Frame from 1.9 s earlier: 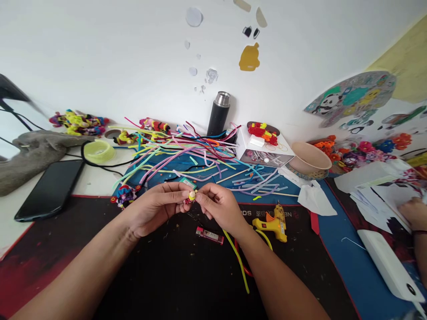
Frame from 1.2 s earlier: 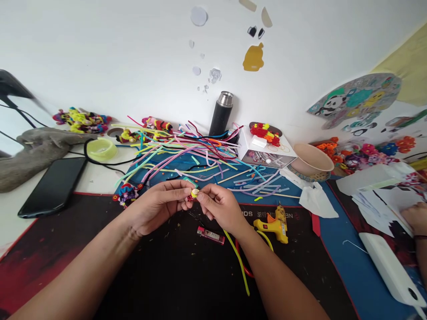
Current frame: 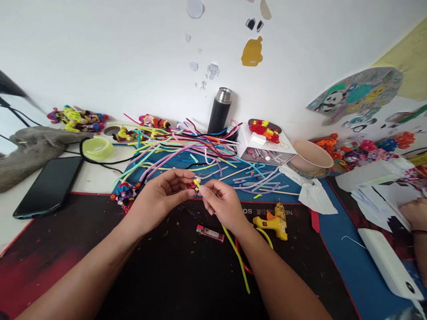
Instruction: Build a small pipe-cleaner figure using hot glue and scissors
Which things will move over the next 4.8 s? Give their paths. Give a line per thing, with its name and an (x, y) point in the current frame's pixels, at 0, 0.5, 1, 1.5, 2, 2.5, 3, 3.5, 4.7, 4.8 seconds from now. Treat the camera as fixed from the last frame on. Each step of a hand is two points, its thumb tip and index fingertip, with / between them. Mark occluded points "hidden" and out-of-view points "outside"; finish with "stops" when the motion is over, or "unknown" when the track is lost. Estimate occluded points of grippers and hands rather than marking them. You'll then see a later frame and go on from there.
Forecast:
long yellow pipe cleaner: (231, 242) (229, 240) (224, 240) (205, 251) (196, 251) (199, 252) stops
left hand: (200, 191)/(195, 178) (202, 189)/(197, 182) (197, 186)/(195, 185) (195, 187)/(193, 186) (201, 185)/(196, 186) (200, 185)/(195, 187) (198, 187)/(194, 193) (198, 189)/(194, 194) (197, 187)/(193, 189) (199, 192)/(196, 188)
right hand: (199, 185)/(203, 197) (197, 185)/(201, 197) (193, 188)/(199, 198) (191, 191)/(195, 199) (187, 194)/(192, 201) (188, 193)/(194, 200) (192, 192)/(193, 199) (193, 193)/(194, 194) (193, 193)/(194, 189) (193, 192)/(195, 189)

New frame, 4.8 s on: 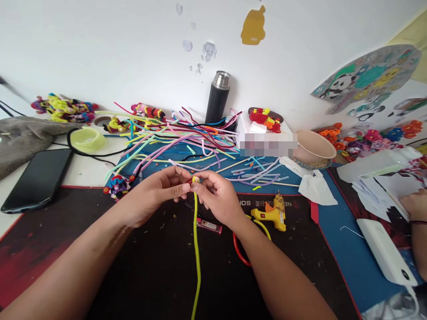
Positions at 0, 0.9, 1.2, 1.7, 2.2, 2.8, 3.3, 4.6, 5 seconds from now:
long yellow pipe cleaner: (196, 247) (188, 247) (191, 246) (188, 246) (189, 244) (194, 244) (203, 241) stops
left hand: (194, 184)/(191, 181) (190, 182)/(196, 176) (188, 180)/(194, 178) (186, 177)/(192, 176) (187, 178)/(191, 175) (194, 182)/(191, 177) stops
right hand: (189, 184)/(191, 181) (186, 184)/(189, 175) (186, 184)/(191, 185) (185, 185)/(191, 187) (183, 187)/(192, 193) stops

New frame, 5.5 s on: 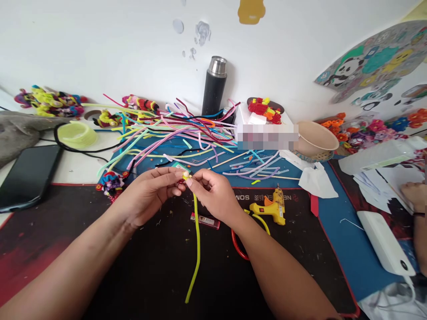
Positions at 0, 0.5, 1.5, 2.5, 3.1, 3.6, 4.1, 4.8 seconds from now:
small red and yellow pipe-cleaner piece: (185, 177) (183, 177) (168, 165) (169, 170) (152, 155) (125, 140) (136, 144) (153, 152)
long yellow pipe cleaner: (198, 237) (200, 237) (191, 219) (190, 224) (180, 206) (163, 178) (170, 181) (180, 194)
scissors with red and yellow handles: (238, 232) (238, 232) (238, 232) (245, 233) (241, 272) (196, 227) (163, 238) (169, 226)
left hand: (188, 176)/(187, 174) (189, 174)/(186, 174) (170, 160)/(173, 162) (173, 165)/(172, 162) (156, 151)/(159, 154) (125, 133)/(131, 139) (133, 139)/(140, 143) (150, 150)/(152, 149)
right hand: (185, 181)/(190, 188) (184, 182)/(188, 189) (214, 194)/(212, 198) (250, 251)/(249, 240) outside/(246, 292) (219, 283)/(199, 220) (170, 249)/(153, 226) (203, 208)/(147, 222)

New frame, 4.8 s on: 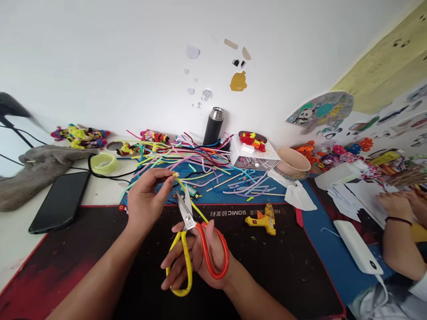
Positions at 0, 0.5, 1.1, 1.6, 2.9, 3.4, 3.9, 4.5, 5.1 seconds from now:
small red and yellow pipe-cleaner piece: (175, 177) (183, 182) (187, 183) (186, 184) (166, 173) (179, 182) (188, 184) (192, 188) (192, 187)
long yellow pipe cleaner: (196, 208) (197, 206) hidden hidden (228, 205) stops
scissors with red and yellow handles: (191, 231) (194, 222) (195, 217) (194, 216) (181, 248) (173, 249) stops
left hand: (174, 176)/(174, 175) (181, 184)/(185, 182) (185, 186)/(189, 185) (185, 186)/(189, 185) (169, 172)/(166, 173) (181, 178)/(178, 179) (190, 182)/(185, 184) (195, 185)/(190, 189) (196, 188)/(191, 185)
right hand: (215, 217)/(171, 231) (211, 201)/(174, 215) (206, 195)/(174, 211) (198, 196)/(179, 215) (185, 259)/(184, 248) (185, 200)/(183, 201) (185, 186)/(187, 186) (188, 189)/(191, 191) (193, 187)/(194, 191)

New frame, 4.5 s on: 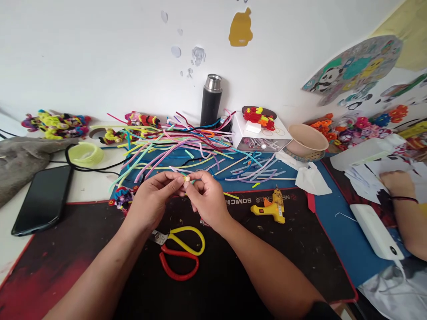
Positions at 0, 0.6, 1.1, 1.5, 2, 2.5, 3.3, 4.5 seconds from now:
left hand: (188, 178)/(184, 181) (189, 182)/(184, 177) (189, 182)/(187, 178) (192, 182)/(187, 180) (191, 183)/(186, 179) (185, 180)/(181, 176) (188, 179)/(187, 172) (188, 176)/(190, 177)
right hand: (182, 182)/(187, 183) (187, 180)/(190, 182) (186, 180)/(191, 184) (185, 182)/(190, 184) (185, 181)/(189, 184) (193, 174)/(195, 181) (189, 180)/(193, 184) (192, 178)/(192, 178)

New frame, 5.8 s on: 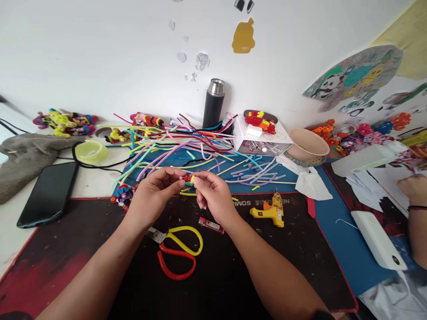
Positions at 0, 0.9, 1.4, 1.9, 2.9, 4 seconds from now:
small red and yellow pipe-cleaner piece: (189, 180) (189, 180) (182, 180) (180, 181) (173, 204) (172, 204)
small dark red pipe-cleaner piece: hidden hidden hidden hidden (175, 188) (176, 178)
left hand: (191, 180)/(185, 175) (188, 177)/(184, 186) (182, 176)/(183, 181) (182, 178)/(182, 183) (168, 199)/(163, 206) (177, 179)/(172, 180)

